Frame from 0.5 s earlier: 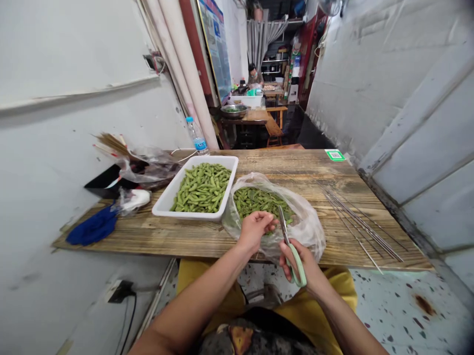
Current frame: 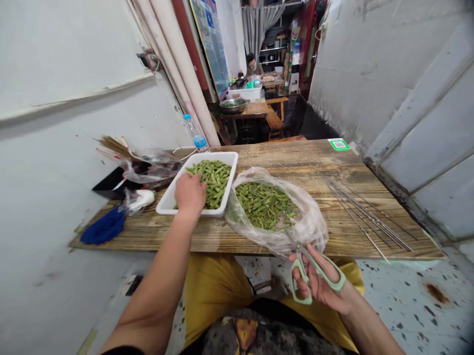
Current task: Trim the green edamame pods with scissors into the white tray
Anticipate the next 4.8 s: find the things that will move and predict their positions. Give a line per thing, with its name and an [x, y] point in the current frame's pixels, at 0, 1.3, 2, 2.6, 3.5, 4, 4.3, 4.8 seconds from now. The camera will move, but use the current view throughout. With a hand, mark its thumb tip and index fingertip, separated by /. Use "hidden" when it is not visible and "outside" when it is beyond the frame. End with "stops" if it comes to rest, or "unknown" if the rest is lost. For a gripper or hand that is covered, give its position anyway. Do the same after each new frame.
scissors with pale green handles: [304, 259] [303, 280] [295, 273] [295, 272] [302, 261] [296, 256] stops
left hand: [205, 179]/[202, 173] [267, 235]/[264, 232] [270, 216]/[278, 212] [264, 221]/[273, 221] [277, 222]/[278, 219] [284, 229]/[281, 227] [283, 218]/[279, 219] [279, 217]/[274, 219]
right hand: [305, 243]/[292, 258] [301, 267]/[286, 276] [294, 263]/[283, 269] [294, 262]/[285, 269] [290, 258]/[291, 259] [283, 254]/[288, 260] [287, 254]/[284, 258] [289, 249]/[289, 258]

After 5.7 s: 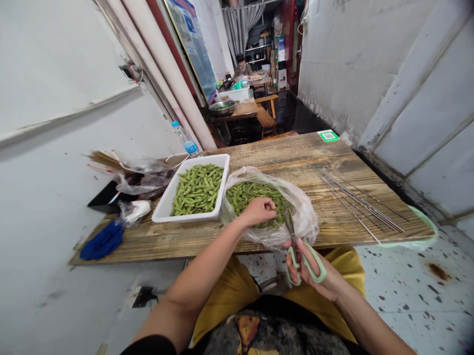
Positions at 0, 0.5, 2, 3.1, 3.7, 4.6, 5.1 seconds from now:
scissors with pale green handles: [296, 248] [292, 245] [293, 243] [289, 247] [290, 244] [286, 242] [285, 245]
small bunch of green edamame pods: [272, 210] [272, 217] [275, 219] [262, 222] [269, 222] [267, 216] [226, 193]
left hand: [274, 214]/[275, 211] [276, 221]/[275, 224] [282, 212]/[275, 214] [263, 221]/[263, 225] [276, 218]/[270, 225] [277, 211]/[270, 214] [233, 191]/[234, 192]
right hand: [296, 240]/[286, 246] [281, 246]/[281, 244] [283, 240]/[286, 250] [283, 243]/[285, 259] [281, 244]/[280, 247] [277, 241]/[282, 255] [276, 244]/[277, 248]

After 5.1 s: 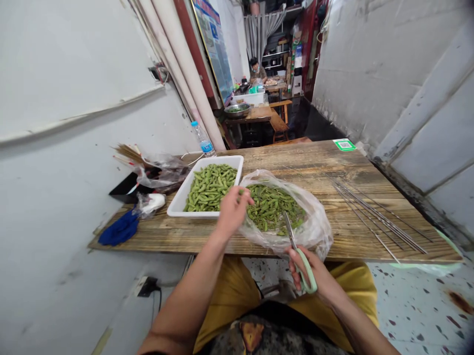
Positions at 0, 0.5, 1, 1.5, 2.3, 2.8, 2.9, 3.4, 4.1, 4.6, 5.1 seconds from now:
left hand: [248, 193]/[248, 194] [266, 213]/[265, 215] [282, 225]/[281, 227] [285, 224]/[283, 229] [290, 219]/[282, 224] [266, 221]/[268, 224] [267, 226]/[263, 227] [264, 223]/[264, 226] [285, 223]/[283, 224] [286, 213]/[280, 215] [289, 216]/[279, 219]
right hand: [288, 250]/[288, 255] [295, 254]/[290, 256] [289, 250]/[292, 265] [287, 251]/[298, 265] [292, 246]/[294, 258] [298, 251]/[293, 257] [294, 253]/[291, 257] [290, 255]/[291, 265] [289, 248]/[291, 255] [295, 247]/[289, 252] [293, 247]/[288, 251]

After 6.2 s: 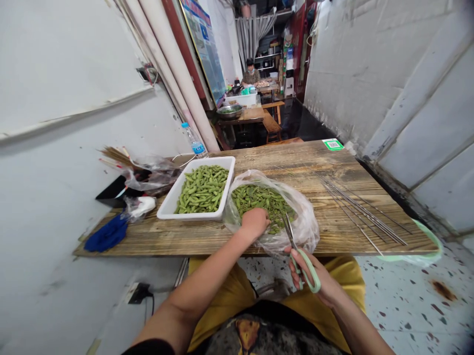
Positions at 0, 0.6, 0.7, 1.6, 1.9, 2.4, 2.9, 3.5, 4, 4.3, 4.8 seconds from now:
left hand: [269, 222]/[269, 223] [260, 217]/[264, 215] [261, 219]/[267, 218] [275, 219]/[273, 220] [279, 226]/[275, 227] [276, 211]/[271, 213] [278, 217]/[269, 217] [277, 218]/[269, 219] [220, 190]/[221, 183] [263, 222]/[266, 225] [275, 223]/[275, 221]
right hand: [291, 250]/[288, 255] [292, 252]/[287, 256] [292, 251]/[288, 256] [283, 247]/[283, 252] [280, 250]/[287, 256] [290, 243]/[284, 250] [288, 240]/[285, 247] [284, 242]/[287, 252] [287, 246]/[283, 249] [286, 249]/[283, 254] [281, 250]/[280, 255]

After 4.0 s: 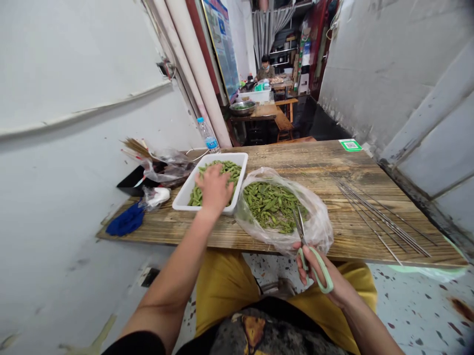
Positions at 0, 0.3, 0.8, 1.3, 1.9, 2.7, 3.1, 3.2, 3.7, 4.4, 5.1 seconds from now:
small bunch of green edamame pods: hidden hidden [284, 220] [286, 220] [285, 223] [284, 221] [283, 221] [284, 223] [283, 217] [281, 216] [211, 182]
left hand: [234, 185]/[235, 179] [275, 220]/[277, 223] [288, 222]/[288, 220] [291, 219]/[287, 219] [293, 219]/[289, 221] [266, 215]/[270, 215] [286, 221]/[286, 220] [289, 225]/[288, 224] [290, 217]/[285, 218] [285, 215]/[282, 217] [216, 182]/[215, 178]
right hand: [302, 246]/[296, 249] [300, 249]/[295, 254] [294, 249]/[292, 254] [291, 247]/[296, 256] [294, 248]/[291, 248] [298, 250]/[292, 251] [293, 251]/[291, 252] [291, 251]/[290, 252] [294, 249]/[296, 254] [290, 250]/[295, 256] [303, 244]/[297, 250]

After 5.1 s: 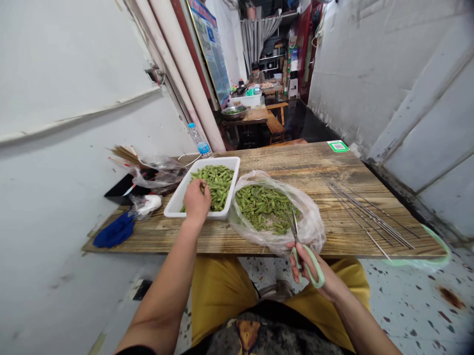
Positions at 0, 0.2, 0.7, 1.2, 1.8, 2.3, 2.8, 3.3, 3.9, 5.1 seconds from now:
small bunch of green edamame pods: hidden hidden hidden hidden hidden [283, 218] [283, 224] [284, 222] [267, 211] [276, 227]
left hand: [208, 187]/[207, 183] [229, 194]/[231, 187] [261, 220]/[269, 220] [281, 215]/[282, 216] [280, 216]/[280, 217] [286, 221]/[285, 220] [286, 220]/[282, 217] [290, 216]/[283, 217] [268, 213]/[271, 212] [281, 229]/[281, 227]
right hand: [295, 244]/[290, 251] [293, 246]/[290, 254] [292, 251]/[288, 253] [295, 246]/[294, 253] [294, 248]/[291, 250] [291, 248]/[291, 255] [292, 248]/[291, 252] [290, 245]/[290, 253] [298, 242]/[289, 254] [287, 253]/[285, 252]

